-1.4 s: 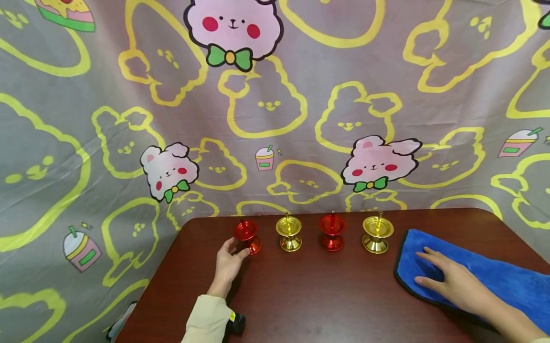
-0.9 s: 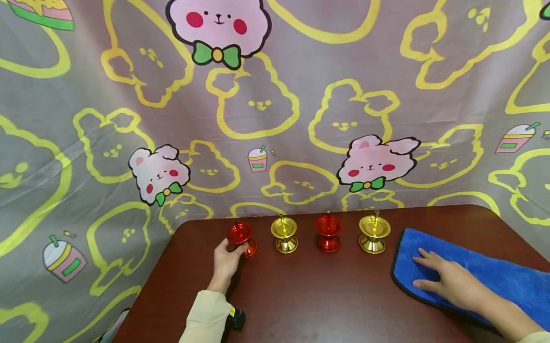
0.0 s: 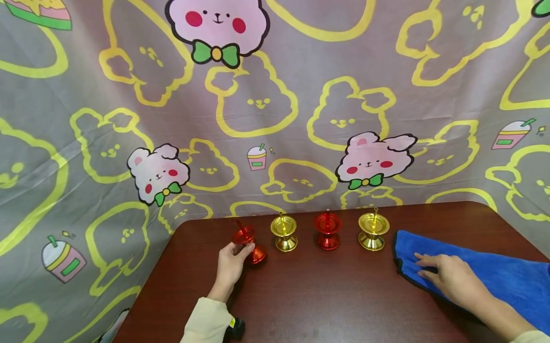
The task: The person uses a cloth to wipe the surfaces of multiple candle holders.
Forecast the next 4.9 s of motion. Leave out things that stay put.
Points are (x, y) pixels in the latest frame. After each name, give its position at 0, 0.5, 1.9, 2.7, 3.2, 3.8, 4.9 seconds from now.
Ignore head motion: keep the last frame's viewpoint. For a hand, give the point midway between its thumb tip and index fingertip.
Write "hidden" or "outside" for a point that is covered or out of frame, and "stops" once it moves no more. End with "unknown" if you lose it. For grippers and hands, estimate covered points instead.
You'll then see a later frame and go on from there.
red candle holder: (249, 245) (275, 262) (331, 290) (336, 303) (330, 304) (335, 289) (327, 289)
blue and gray cloth: (474, 278) (470, 287) (387, 298) (392, 300) (394, 299) (389, 298) (379, 295)
left hand: (253, 244) (277, 260) (338, 288) (344, 300) (338, 295) (334, 289) (337, 289)
right hand: (416, 269) (411, 277) (351, 274) (350, 290) (340, 287) (344, 279) (340, 281)

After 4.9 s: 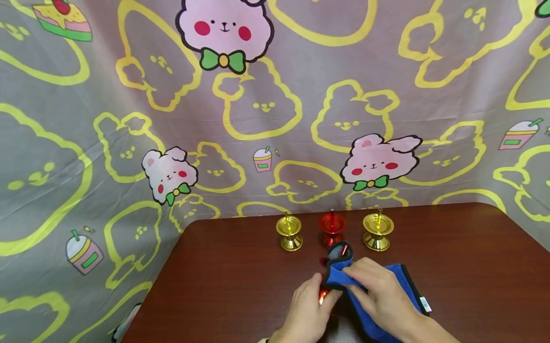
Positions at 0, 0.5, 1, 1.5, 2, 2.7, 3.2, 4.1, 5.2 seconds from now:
red candle holder: (329, 288) (326, 284) (325, 283) (328, 289) (332, 298) (334, 309) (332, 305) (304, 280) (329, 257)
blue and gray cloth: (379, 294) (378, 290) (373, 292) (367, 294) (361, 295) (354, 290) (357, 294) (371, 271) (359, 292)
left hand: (339, 289) (330, 282) (334, 282) (333, 288) (336, 298) (339, 305) (337, 303) (309, 284) (328, 257)
right hand: (341, 280) (330, 273) (340, 273) (345, 276) (339, 266) (342, 285) (344, 283) (380, 244) (351, 254)

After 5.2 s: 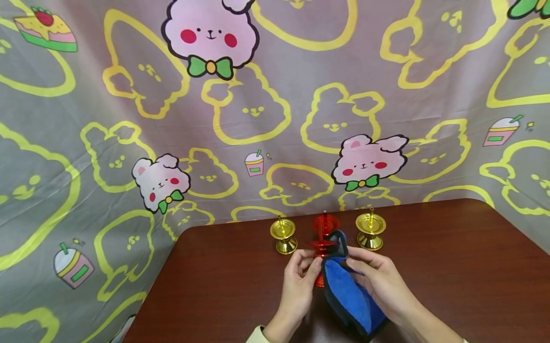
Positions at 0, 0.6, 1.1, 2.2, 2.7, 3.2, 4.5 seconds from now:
red candle holder: (322, 258) (324, 259) (322, 259) (326, 265) (326, 262) (339, 255) (334, 252)
left hand: (321, 258) (326, 267) (325, 266) (329, 276) (334, 272) (326, 275) (344, 280)
right hand: (343, 254) (335, 259) (328, 260) (328, 256) (329, 253) (341, 244) (339, 243)

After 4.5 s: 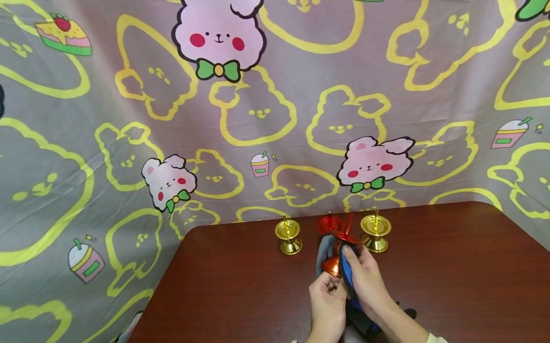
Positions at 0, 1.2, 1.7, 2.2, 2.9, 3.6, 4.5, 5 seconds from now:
left hand: (348, 280) (335, 280) (340, 281) (334, 271) (330, 278) (348, 279) (331, 275) (334, 280)

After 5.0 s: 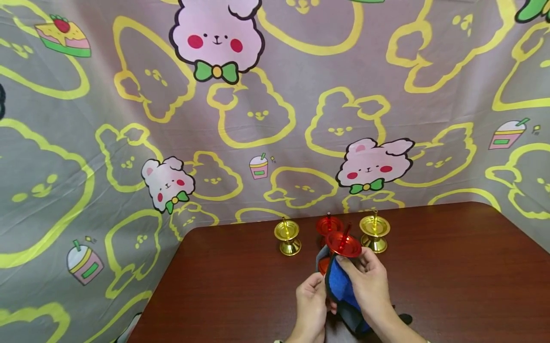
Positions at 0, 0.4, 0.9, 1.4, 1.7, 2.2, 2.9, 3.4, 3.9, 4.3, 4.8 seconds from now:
red candle holder: (339, 252) (335, 255) (322, 259) (302, 260) (281, 255) (254, 248) (246, 240) stops
blue and gray cloth: (346, 292) (347, 295) (345, 293) (346, 290) (346, 287) (376, 289) (427, 301) (425, 300) (420, 300) stops
left hand: (333, 281) (323, 274) (326, 265) (306, 262) (282, 256) (256, 249) (247, 241) (246, 242) (245, 243) (258, 253) (287, 245)
right hand: (342, 252) (339, 254) (331, 258) (348, 257) (368, 259) (415, 263) (462, 273) (457, 273) (450, 271) (445, 268) (443, 271)

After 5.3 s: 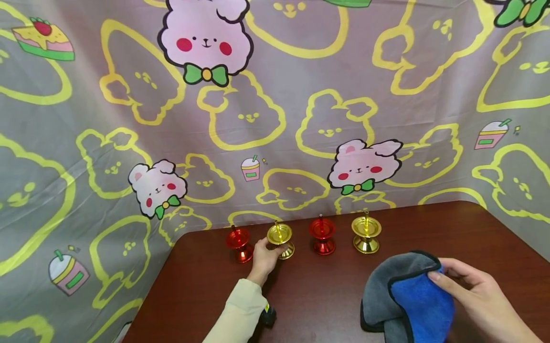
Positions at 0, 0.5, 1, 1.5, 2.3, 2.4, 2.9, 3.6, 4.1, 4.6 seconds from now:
gold candle holder: (281, 240) (300, 259) (326, 287) (334, 299) (330, 282) (330, 282) (340, 294) (334, 296) (330, 280) (330, 283)
blue and gray cloth: (408, 299) (393, 296) (376, 303) (377, 306) (377, 300) (378, 300) (376, 308) (374, 307) (376, 299) (369, 306)
left hand: (284, 245) (305, 262) (332, 288) (341, 298) (334, 290) (335, 292) (345, 301) (343, 301) (332, 286) (333, 285)
right hand: (429, 269) (405, 260) (363, 266) (349, 289) (333, 284) (333, 284) (352, 282) (346, 288) (336, 285) (339, 277)

